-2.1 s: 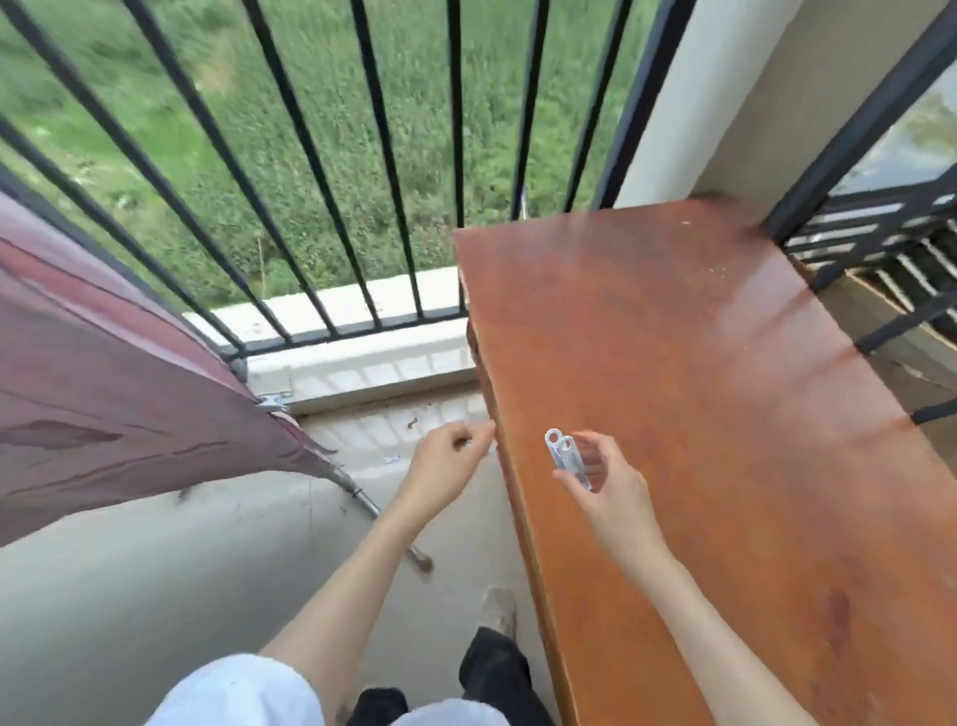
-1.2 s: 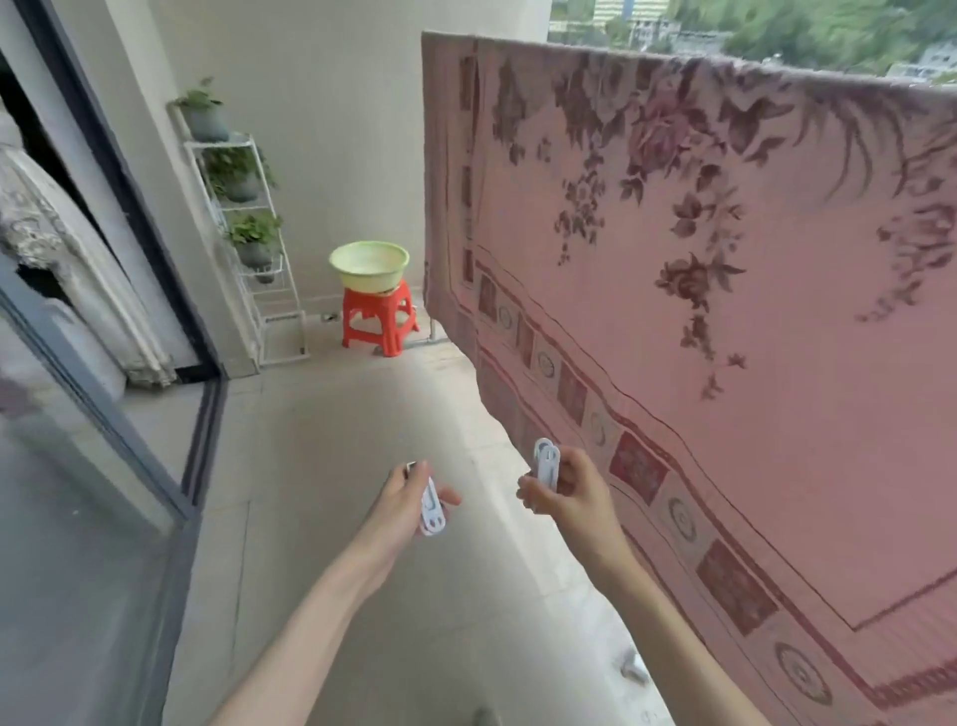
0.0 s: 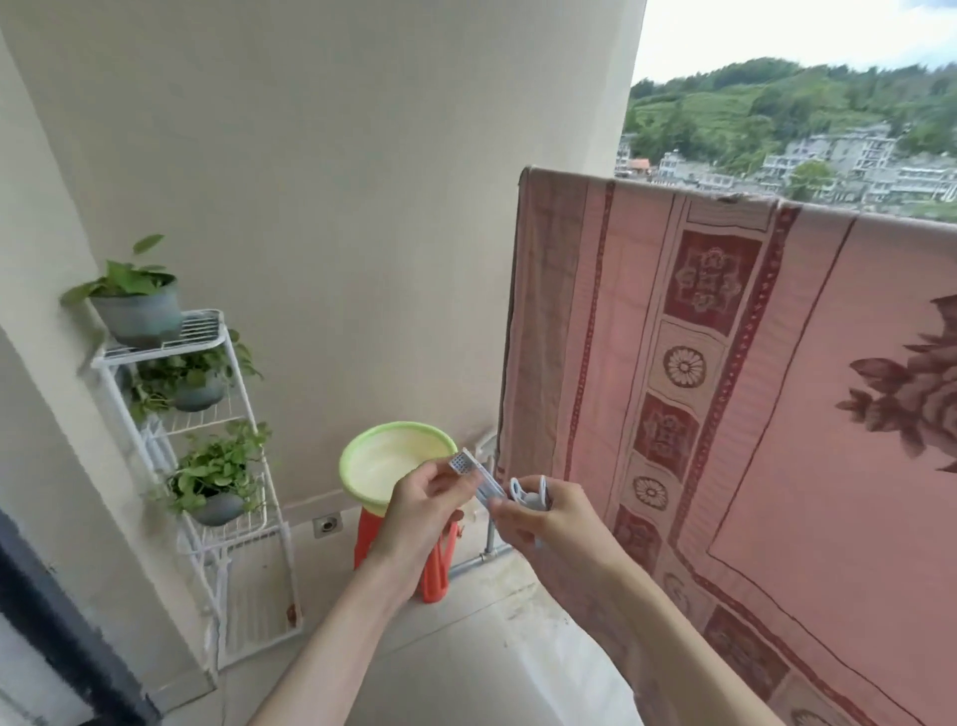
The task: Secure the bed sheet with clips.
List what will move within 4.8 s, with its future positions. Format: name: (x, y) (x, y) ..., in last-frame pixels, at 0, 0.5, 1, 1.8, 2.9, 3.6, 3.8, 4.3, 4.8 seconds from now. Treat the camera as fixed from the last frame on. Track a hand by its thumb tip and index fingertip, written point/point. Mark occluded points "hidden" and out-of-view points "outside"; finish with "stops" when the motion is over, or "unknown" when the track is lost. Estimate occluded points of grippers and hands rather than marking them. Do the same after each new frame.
light gray plastic clip: (478, 479) (434, 260) (501, 160) (516, 141) (506, 183) (503, 206) (502, 208) (503, 226) (506, 231)
light gray plastic clip: (529, 495) (513, 236) (541, 159) (541, 143) (529, 155) (510, 219) (508, 223) (508, 240) (506, 245)
pink patterned bed sheet: (733, 434) (733, 434) (733, 434) (545, 208) (534, 207) (533, 228) (532, 230) (537, 238) (534, 245)
left hand: (480, 470)/(480, 465) (442, 249)/(437, 248) (515, 158)/(521, 155) (529, 141)/(529, 144) (517, 181)/(519, 186) (515, 190)/(520, 199) (512, 192)/(520, 203) (519, 202)/(528, 200) (520, 200)/(534, 197)
right hand: (482, 505)/(504, 522) (493, 233)/(502, 232) (541, 157)/(542, 155) (536, 146)/(539, 150) (524, 153)/(528, 152) (494, 210)/(507, 215) (491, 216)/(500, 223) (491, 236)/(499, 238) (498, 240)/(497, 240)

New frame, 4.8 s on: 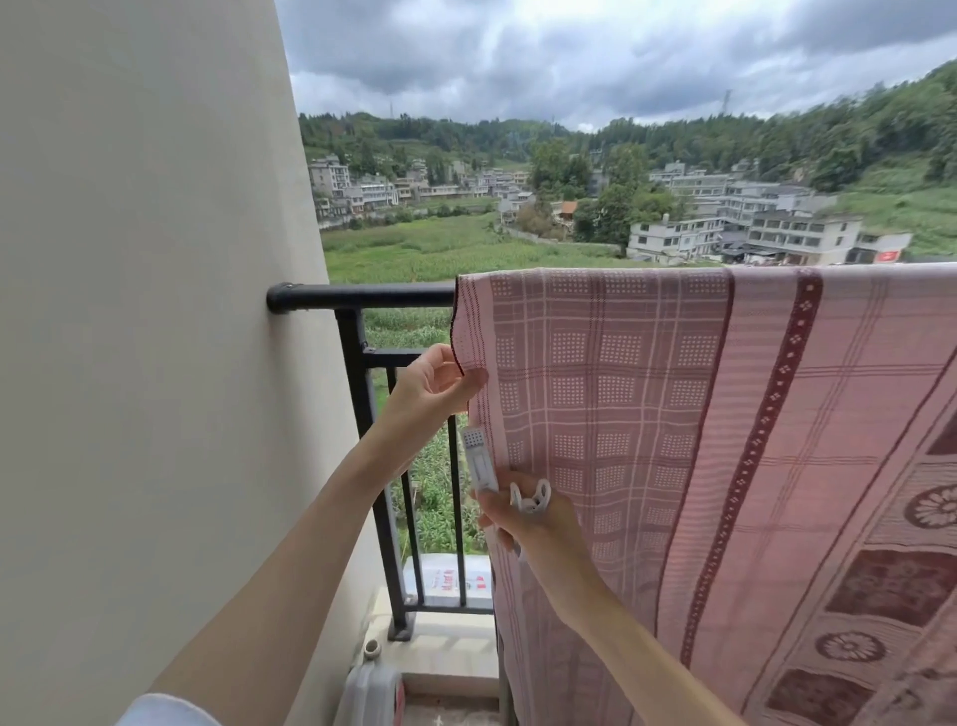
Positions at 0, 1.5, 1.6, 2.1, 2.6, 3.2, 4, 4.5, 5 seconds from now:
light gray plastic clip: (480, 461) (501, 477) (520, 454) (511, 443) (456, 504) (458, 467) (460, 443) stops
light gray plastic clip: (528, 500) (543, 531) (552, 514) (537, 502) (492, 561) (472, 540) (544, 665) (559, 661) (544, 696)
pink patterned bed sheet: (718, 486) (695, 506) (696, 504) (695, 499) (690, 503) (683, 501) (654, 491) (642, 531) (639, 539)
left hand: (492, 376)/(490, 351) (473, 428)/(485, 406) (481, 422)/(488, 408) (469, 417)/(489, 412) (477, 421)/(481, 419) (477, 412)/(476, 414) (472, 587)/(475, 553) (481, 600)/(490, 596) (481, 626)/(482, 629)
right hand: (475, 496)/(478, 498) (489, 520)/(481, 501) (499, 495)/(491, 472) (494, 483)/(483, 451) (450, 542)/(436, 571) (441, 501)/(441, 483) (499, 661)/(510, 682) (536, 660)/(539, 658) (523, 690)/(526, 691)

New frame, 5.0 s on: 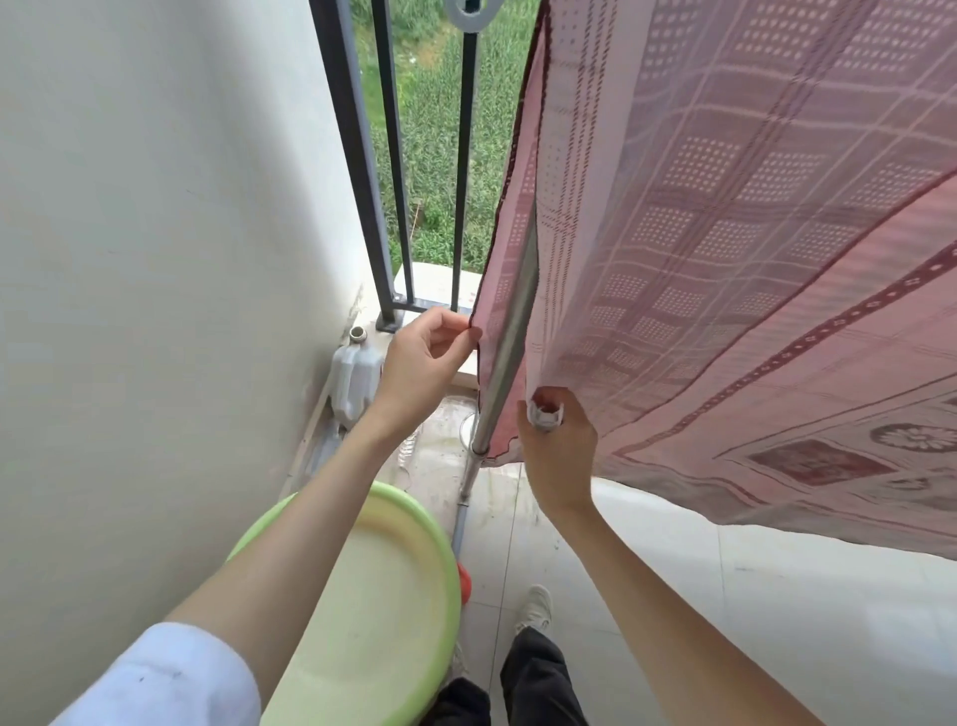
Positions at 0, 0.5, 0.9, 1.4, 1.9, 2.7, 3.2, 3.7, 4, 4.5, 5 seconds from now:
light gray plastic clip: (544, 415) (519, 411) (530, 383) (517, 441) (519, 445) (472, 417) (471, 409) (466, 395) (466, 395) hidden hidden
pink patterned bed sheet: (725, 262) (717, 265) (707, 263) (703, 279) (692, 292) (685, 304) (686, 302) (707, 308) (742, 249) stops
left hand: (479, 330)/(480, 333) (483, 340)/(481, 343) (487, 344)/(488, 333) (500, 368)/(512, 355) (484, 370)/(491, 369) (479, 366)/(479, 371) (476, 367)/(478, 374) (468, 369)/(470, 374) (498, 408)/(479, 380) outside unknown
right hand: (519, 404)/(523, 406) (484, 395)/(487, 380) (493, 353)/(494, 375) (494, 405)/(496, 422) (514, 428)/(524, 437) (465, 434)/(441, 433) (461, 426)/(442, 420) (453, 429)/(441, 428) (590, 440)/(597, 405) outside unknown

